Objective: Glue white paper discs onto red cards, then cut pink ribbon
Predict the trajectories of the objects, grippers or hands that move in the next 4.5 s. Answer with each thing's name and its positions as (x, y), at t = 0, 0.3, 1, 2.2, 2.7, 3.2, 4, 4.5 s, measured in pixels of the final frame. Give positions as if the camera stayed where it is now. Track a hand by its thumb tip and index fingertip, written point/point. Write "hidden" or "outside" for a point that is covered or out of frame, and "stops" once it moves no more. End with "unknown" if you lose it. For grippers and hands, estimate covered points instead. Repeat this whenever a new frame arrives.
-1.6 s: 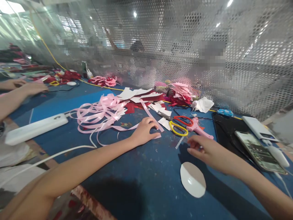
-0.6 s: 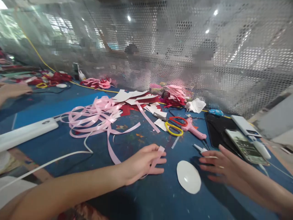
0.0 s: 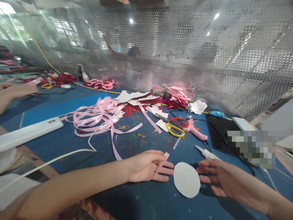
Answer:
white paper disc: (187, 180) (185, 183) (159, 115) (157, 123) stops
red and yellow scissors: (174, 125) (174, 125) (174, 125) (174, 125) (174, 125) (174, 125) (192, 122) (180, 183)
long pink ribbon: (159, 166) (159, 165) (145, 153) (129, 136) (173, 160) (184, 170) (183, 169) (180, 158)
left hand: (171, 159)/(166, 159) (170, 161)/(165, 159) (156, 139)/(155, 142) (137, 161)/(140, 141) (135, 156)/(130, 156) (136, 156)/(131, 157) (139, 150)/(142, 151) (151, 132)/(149, 132)
right hand: (203, 160)/(200, 165) (192, 179)/(193, 173) (159, 120)/(161, 118) (129, 151)/(130, 148) (209, 170)/(204, 165) (252, 173)/(246, 159) (187, 124)/(197, 125) (177, 173)/(180, 206)

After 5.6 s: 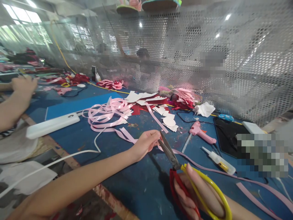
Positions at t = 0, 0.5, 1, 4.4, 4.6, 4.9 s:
red and yellow scissors: hidden hidden (246, 142) hidden hidden (267, 172)
long pink ribbon: (192, 162) (169, 161) (185, 167) (174, 157) stops
short pink ribbon strip: (156, 119) (156, 119) (156, 119) (154, 118) (149, 104) (208, 132)
left hand: (162, 133)/(162, 141) (162, 134)/(161, 145) (165, 136)/(167, 145) (147, 102)/(145, 102) (148, 88)/(147, 89) (208, 134)/(209, 136)

